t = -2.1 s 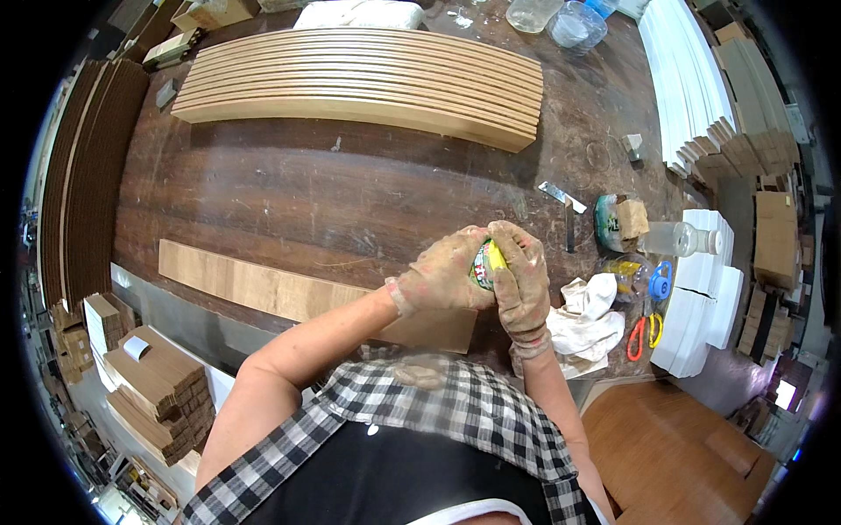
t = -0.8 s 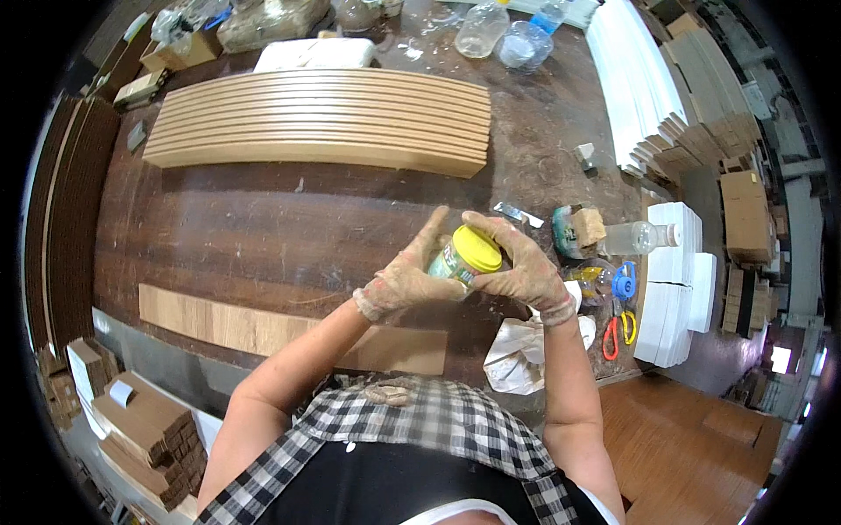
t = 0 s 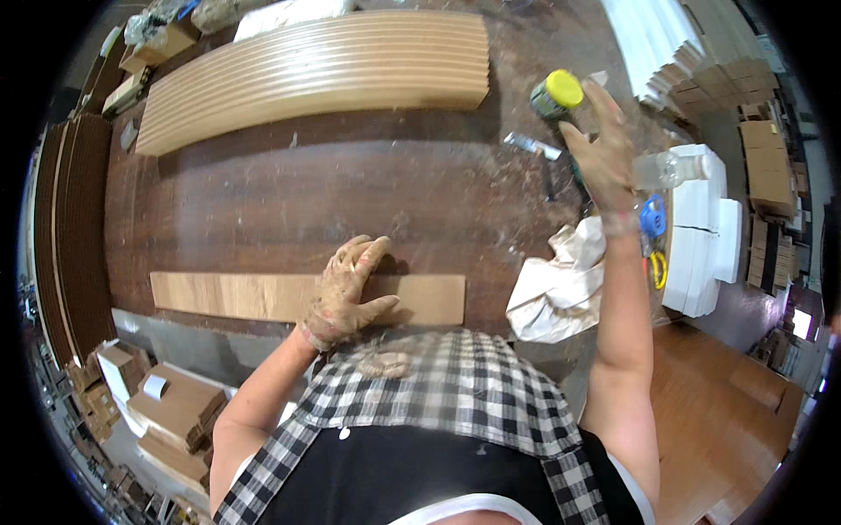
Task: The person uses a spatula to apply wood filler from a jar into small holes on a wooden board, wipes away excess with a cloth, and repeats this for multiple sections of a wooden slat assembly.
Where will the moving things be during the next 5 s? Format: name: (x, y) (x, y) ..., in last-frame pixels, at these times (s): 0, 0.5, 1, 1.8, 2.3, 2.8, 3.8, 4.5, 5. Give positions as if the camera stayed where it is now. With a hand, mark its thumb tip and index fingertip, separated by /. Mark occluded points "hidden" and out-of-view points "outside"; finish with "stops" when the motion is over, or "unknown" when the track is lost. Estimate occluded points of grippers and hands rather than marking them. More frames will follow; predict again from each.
long wooden board: (297, 298) (315, 299) (328, 307) (330, 300) (336, 294) (326, 274) (329, 245) (356, 251) (356, 251)
white cloth: (557, 289) (583, 286) (533, 285) (509, 301) (516, 286) (519, 291) (541, 310) stops
filler-stained sponge: (614, 157) (614, 157) (614, 157) (614, 157) (614, 157) (614, 157) (615, 154) (493, 298) (498, 263)
left hand: (392, 300)/(387, 239) (382, 320)/(399, 265) (388, 326)/(408, 278) (387, 320)/(408, 265) (389, 319)/(406, 259) (393, 289)/(405, 235) (397, 259)/(397, 207) (490, 324)/(498, 279) (490, 282)/(486, 244)
right hand: (564, 126)/(589, 86) (537, 287)/(543, 276) (486, 286)/(480, 273) (489, 268)/(494, 252) (528, 260)/(527, 253) (551, 276)/(553, 257) (613, 151)/(626, 138) (544, 277)/(539, 263) (651, 259)/(661, 242)

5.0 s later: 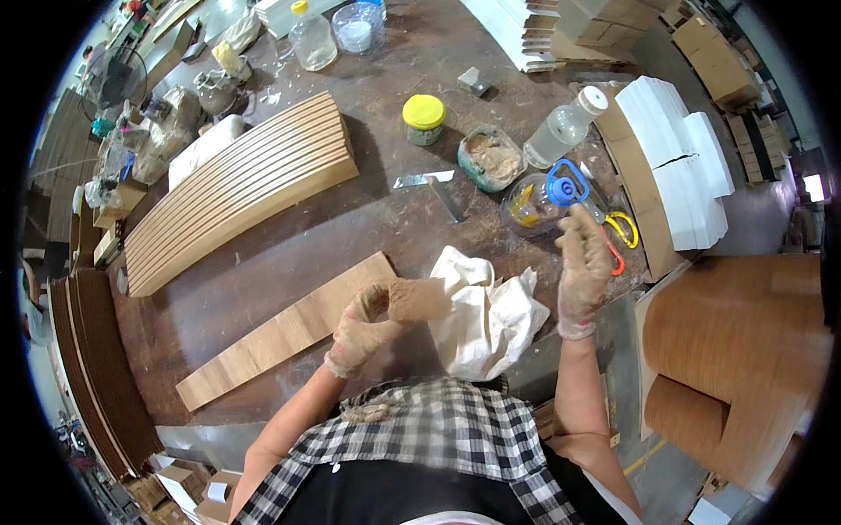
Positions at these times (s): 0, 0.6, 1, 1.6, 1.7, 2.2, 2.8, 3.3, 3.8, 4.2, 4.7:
filler-stained sponge: (418, 299) (425, 282) (454, 253) (491, 235) (497, 240) (521, 225) (516, 216) (501, 219) (476, 222) (464, 224) (464, 231)
clear cut bottle top with blue cap: (544, 199) (624, 197) (602, 215) (607, 222) stops
narrow filler-coated spatula: hidden hidden hidden (556, 204) (557, 204) (565, 204) (560, 229) (552, 230) (503, 251) (492, 249) (510, 234)
left hand: (413, 319)/(402, 287) (423, 294)/(412, 270) (447, 271)/(441, 233) (486, 246)/(484, 218) (491, 253)/(490, 222) (513, 244)/(511, 208) (517, 235)/(511, 205) (499, 239)/(495, 211) (472, 239)/(469, 213) (462, 246)/(455, 217) (463, 245)/(451, 223)
right hand: (568, 230)/(575, 205) (645, 202)/(664, 176) (598, 215)/(619, 188) (564, 199)/(567, 206) (562, 200)/(566, 207) (580, 203)/(579, 210) (593, 235)/(588, 245) (586, 236)/(581, 246) (522, 278)/(520, 263) (511, 283)/(513, 265) (517, 258)/(522, 240)

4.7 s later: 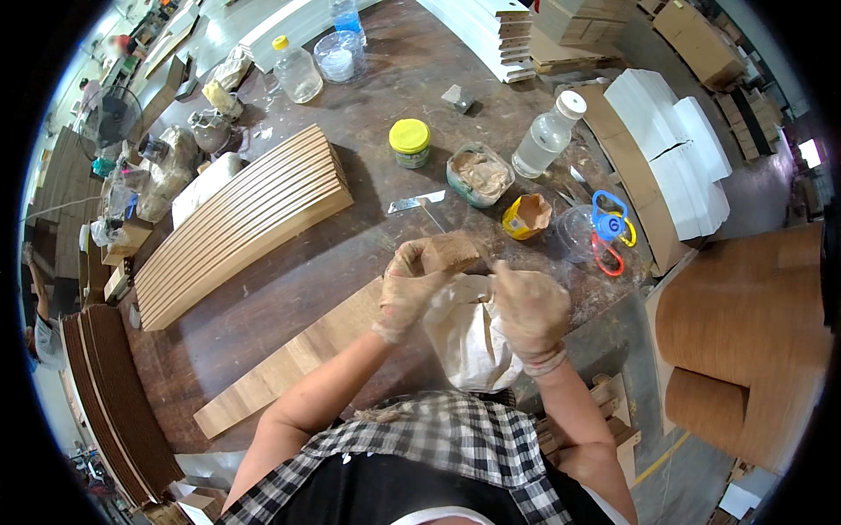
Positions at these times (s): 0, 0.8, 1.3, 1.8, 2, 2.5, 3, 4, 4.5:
filler-stained sponge: (451, 252) (476, 241) (497, 231) (452, 235) (439, 240) (408, 250) (361, 275) (342, 296) (345, 295)
narrow filler-coated spatula: (488, 260) (541, 214) (534, 238) (516, 240) (462, 263) (450, 267) (412, 266) (410, 269) (465, 235)
left hand: (450, 266)/(438, 245) (471, 262)/(463, 230) (500, 245)/(492, 219) (453, 250)/(443, 230) (443, 247)/(430, 235) (417, 262)/(404, 247) (360, 291)/(349, 269) (344, 313)/(330, 290) (346, 311)/(330, 288)
right hand: (495, 280)/(497, 266) (555, 215)/(554, 220) (568, 247)/(563, 252) (545, 254)/(544, 261) (472, 285)/(469, 279) (464, 291)/(459, 279) (446, 260)/(445, 269) (434, 256)/(437, 265) (500, 233)/(495, 242)

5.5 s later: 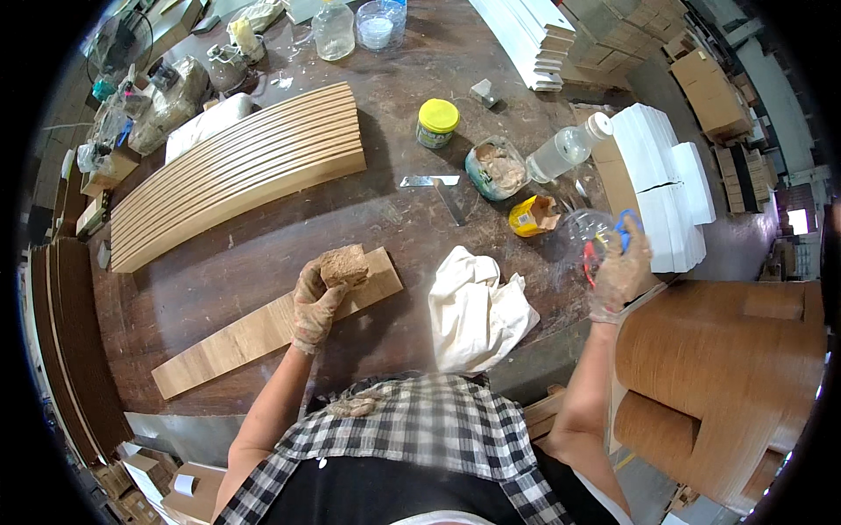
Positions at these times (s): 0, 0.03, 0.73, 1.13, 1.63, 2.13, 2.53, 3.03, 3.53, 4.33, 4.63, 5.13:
filler-stained sponge: (343, 266) (342, 266) (373, 279) (445, 249) (396, 244) (402, 244) (393, 241) (401, 242) (501, 167) (421, 248) (414, 248) (495, 195)
clear cut bottle top with blue cap: (594, 239) (603, 229) (530, 218) stops
left hand: (342, 285)/(331, 256) (340, 285)/(329, 256) (371, 305)/(368, 270) (364, 327)/(326, 265) (354, 318)/(329, 269) (354, 320)/(330, 269) (354, 320)/(329, 269) (352, 319)/(329, 269) (348, 317)/(327, 268) (332, 315)/(302, 258) (332, 311)/(303, 256) (351, 311)/(329, 263)
right hand: (612, 233)/(629, 215) (620, 230)/(636, 212) (422, 302)/(428, 250) (436, 270)/(441, 230) (398, 257)/(394, 224) (403, 253)/(395, 225) (396, 249)/(389, 222) (401, 251)/(395, 224) (496, 187)/(518, 147) (425, 258)/(424, 219) (420, 267)/(417, 226) (500, 216)/(517, 178)

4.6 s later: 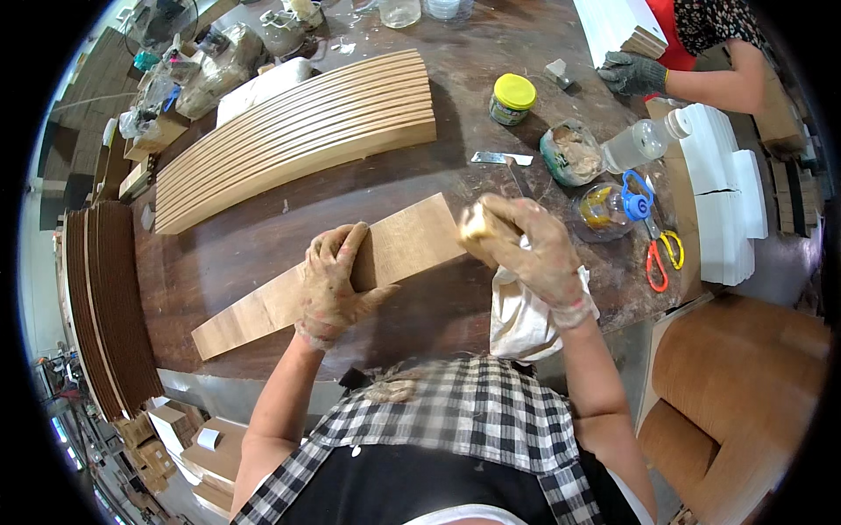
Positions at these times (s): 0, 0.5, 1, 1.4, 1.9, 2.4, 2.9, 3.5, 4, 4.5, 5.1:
long wooden board: (322, 280) (327, 296) (326, 293) (333, 294) (328, 299) (333, 299) (342, 297) (333, 296) (307, 306) (264, 325) (251, 330)
white cloth: (526, 315) (526, 315) (526, 315) (526, 311) (481, 274) (484, 277) (530, 284) (529, 299) (476, 336) (354, 364) (332, 363)
filler-stained sponge: (486, 228) (573, 181) (579, 140) (572, 140) stops
left hand: (388, 288)/(363, 227) (407, 290)/(389, 237) (413, 290)/(395, 235) (417, 293)/(402, 239) (425, 295)/(409, 243) (423, 294)/(409, 242) (421, 293)/(406, 242) (365, 314)/(327, 263) (335, 319)/(306, 275) (299, 339)/(266, 299) (309, 331)/(286, 290)
right hand: (492, 250)/(492, 205) (577, 205)/(598, 166) (574, 147)/(592, 116) (507, 286)/(514, 265) (462, 230)/(471, 224) (468, 229)/(477, 224) (510, 237)/(510, 224) (529, 250)/(531, 243) (481, 283)/(478, 277) (362, 322)/(360, 318) (336, 320)/(337, 314)

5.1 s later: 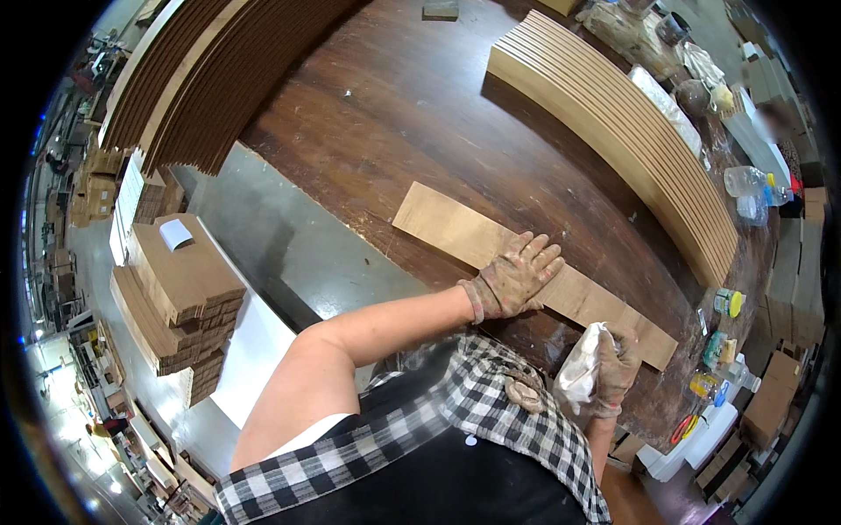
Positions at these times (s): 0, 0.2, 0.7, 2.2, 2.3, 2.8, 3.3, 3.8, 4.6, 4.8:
long wooden board: (555, 282) (553, 285) (554, 280) (614, 319) (611, 317) (613, 306) (621, 298) (605, 257) (519, 171) (506, 172)
white cloth: (582, 366) (581, 369) (567, 369) (601, 377) (601, 377) (592, 368) (595, 375) (582, 343) (624, 355) (632, 357)
left hand: (541, 307)/(558, 258) (545, 302)/(561, 259) (554, 282)/(572, 260) (556, 326)/(607, 271) (553, 325)/(604, 270) (553, 318)/(605, 271) (509, 316)/(559, 265) (485, 318)/(493, 244) (455, 252)/(438, 172) (455, 247)/(435, 166)
right hand: (602, 335)/(605, 331) (603, 340)/(605, 337) (589, 344)/(592, 339) (643, 343)/(620, 344) (645, 342)/(622, 343) (619, 333)/(607, 331) (614, 325)/(600, 313) (564, 301)/(558, 286) (643, 309)/(662, 290) (623, 307)/(639, 286)

